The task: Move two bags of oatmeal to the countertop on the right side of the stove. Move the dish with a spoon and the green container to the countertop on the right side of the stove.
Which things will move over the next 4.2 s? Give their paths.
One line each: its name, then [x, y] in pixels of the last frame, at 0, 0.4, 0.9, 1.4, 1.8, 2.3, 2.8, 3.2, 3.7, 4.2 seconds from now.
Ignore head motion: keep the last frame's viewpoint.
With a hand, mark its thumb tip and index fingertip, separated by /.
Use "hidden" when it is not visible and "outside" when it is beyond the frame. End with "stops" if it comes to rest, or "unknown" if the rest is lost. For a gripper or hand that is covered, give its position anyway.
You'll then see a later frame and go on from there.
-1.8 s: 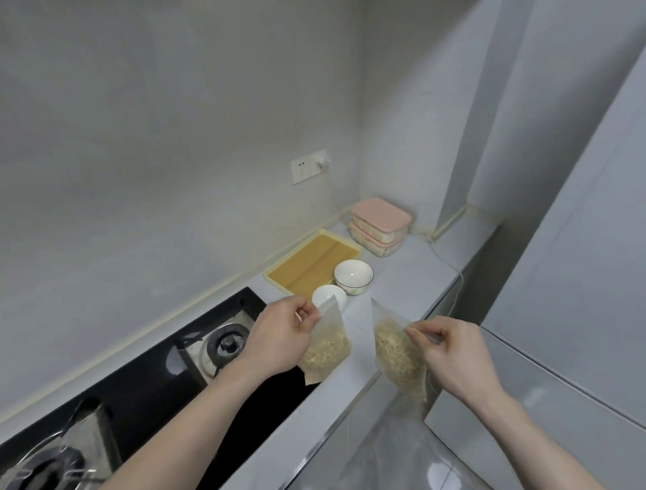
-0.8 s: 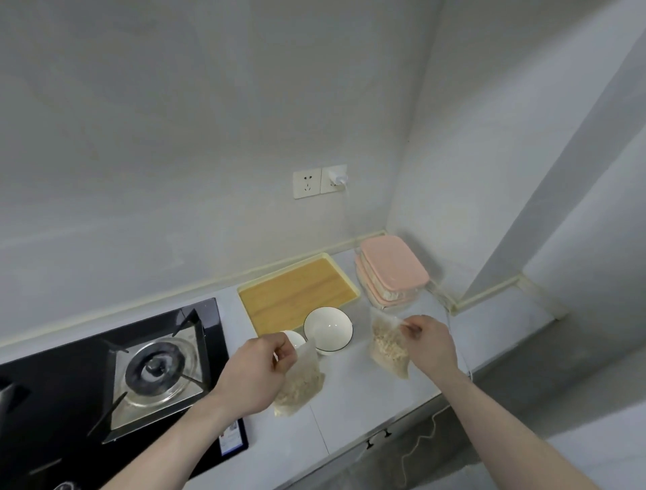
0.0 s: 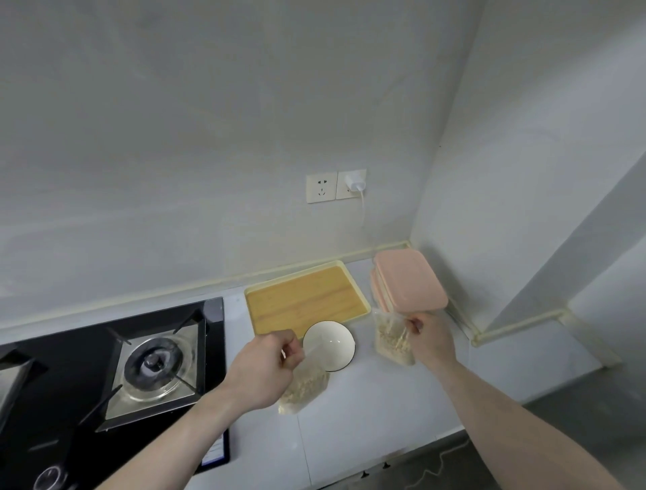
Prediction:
clear bag of oatmeal: [393, 338] [392, 336] [401, 327] [401, 327] [401, 327] [401, 327] [401, 327] [401, 327] [401, 327] hidden
clear bag of oatmeal: [305, 384] [313, 382] [333, 381] [360, 385] [380, 351] [372, 345] [374, 343] [384, 340] [384, 340] hidden
left hand: [297, 354]/[296, 362] [304, 356]/[309, 361] [321, 356]/[327, 361] [344, 353]/[337, 350] [306, 349]/[303, 351] [303, 352]/[299, 354] [307, 354]/[303, 356] [269, 370]/[266, 370] outside unknown
right hand: [410, 325]/[406, 329] [418, 322]/[412, 321] [375, 358]/[365, 336] [373, 360]/[379, 370] [392, 336]/[391, 343] [384, 326]/[381, 331] [397, 338]/[400, 337] [348, 327]/[346, 311] [98, 455]/[85, 430] outside

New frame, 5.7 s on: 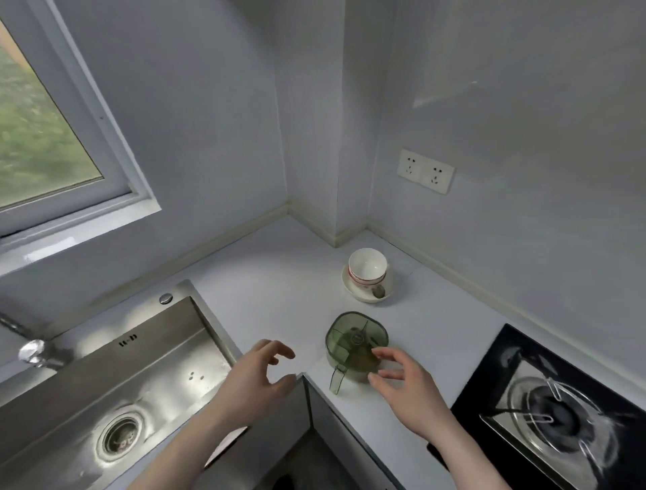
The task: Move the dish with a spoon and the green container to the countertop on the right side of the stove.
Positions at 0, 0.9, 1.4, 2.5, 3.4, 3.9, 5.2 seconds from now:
white dish with red-trimmed bowl and spoon: [367, 274] [367, 274] [367, 274] [367, 274] [359, 288] [361, 304] outside
green lidded container with handle: [356, 345] [357, 343] [380, 355] [382, 362] [384, 359] [414, 376] outside
left hand: [295, 374]/[294, 359] [335, 351]/[330, 337] [344, 342]/[346, 343] [349, 287]/[349, 293] [341, 299]/[346, 298] [335, 312]/[344, 314] outside
right hand: [370, 372]/[373, 350] [384, 393]/[392, 377] [381, 388]/[393, 385] [404, 391]/[406, 383] [382, 379]/[387, 379] [410, 405]/[412, 398] outside

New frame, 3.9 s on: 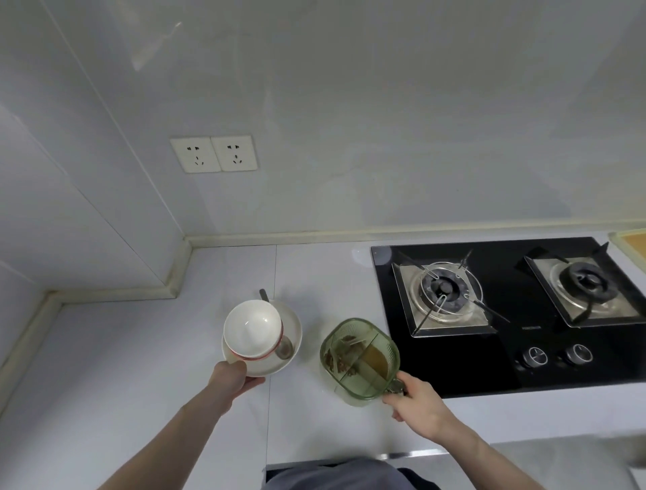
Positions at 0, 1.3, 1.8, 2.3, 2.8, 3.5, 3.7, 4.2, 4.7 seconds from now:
white dish with red-trimmed bowl and spoon: [259, 334] [579, 355] outside outside outside outside outside outside outside
green lidded container with handle: [359, 360] outside outside outside outside outside outside outside outside
left hand: [244, 373]/[253, 364] [575, 400]/[573, 390] outside outside outside outside outside outside outside
right hand: [386, 397]/[381, 388] outside outside outside outside outside outside outside outside

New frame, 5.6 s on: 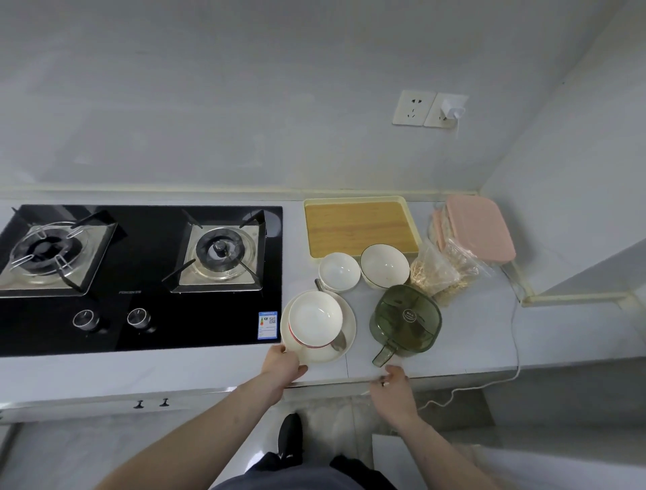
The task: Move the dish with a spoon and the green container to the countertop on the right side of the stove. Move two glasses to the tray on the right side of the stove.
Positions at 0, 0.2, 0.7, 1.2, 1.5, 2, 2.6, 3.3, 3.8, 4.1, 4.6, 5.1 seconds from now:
left hand: [295, 362]/[298, 349] [285, 376]/[279, 356] outside/[196, 459] outside unknown
right hand: [372, 387]/[383, 372] [359, 405]/[368, 389] [280, 436]/[277, 415] outside unknown

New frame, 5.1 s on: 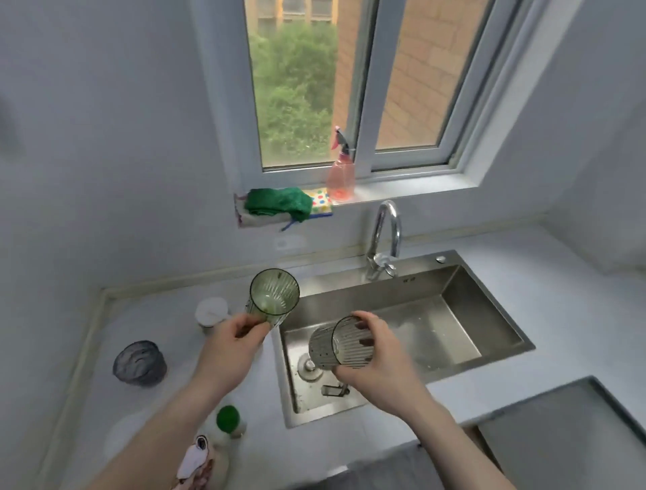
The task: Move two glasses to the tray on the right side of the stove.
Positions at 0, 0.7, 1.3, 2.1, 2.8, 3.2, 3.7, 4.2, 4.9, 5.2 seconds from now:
green ribbed glass mug: [273, 296] outside outside hidden hidden hidden hidden hidden hidden hidden
gray ribbed glass mug: [341, 343] outside hidden hidden hidden hidden hidden hidden hidden hidden
left hand: [268, 322]/[273, 323] outside outside unknown
right hand: [336, 370]/[350, 313] outside unknown

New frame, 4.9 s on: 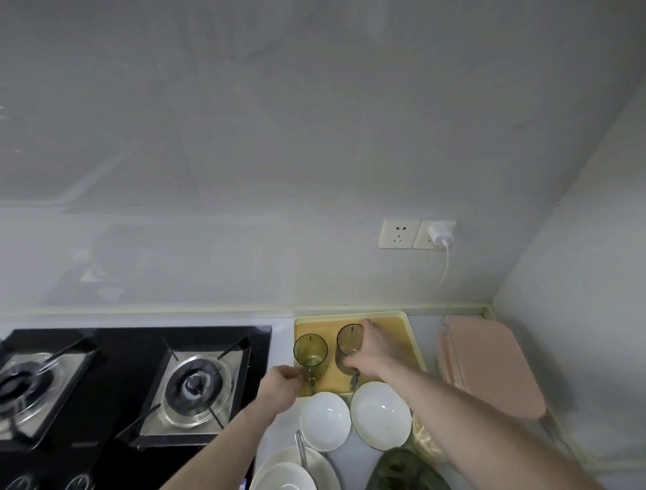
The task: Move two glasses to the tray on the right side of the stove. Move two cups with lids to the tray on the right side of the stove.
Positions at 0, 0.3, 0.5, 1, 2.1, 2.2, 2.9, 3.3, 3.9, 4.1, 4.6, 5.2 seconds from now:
gray ribbed glass mug: [350, 347] [344, 352] [341, 353] [328, 353] hidden hidden hidden hidden hidden hidden hidden hidden
left hand: [303, 380]/[304, 376] [279, 380]/[281, 372] [266, 390]/[268, 380] [192, 447]/[203, 428] unknown
right hand: [349, 363]/[361, 325] [341, 371]/[356, 336] [336, 371]/[352, 339] [313, 358]/[321, 325] unknown

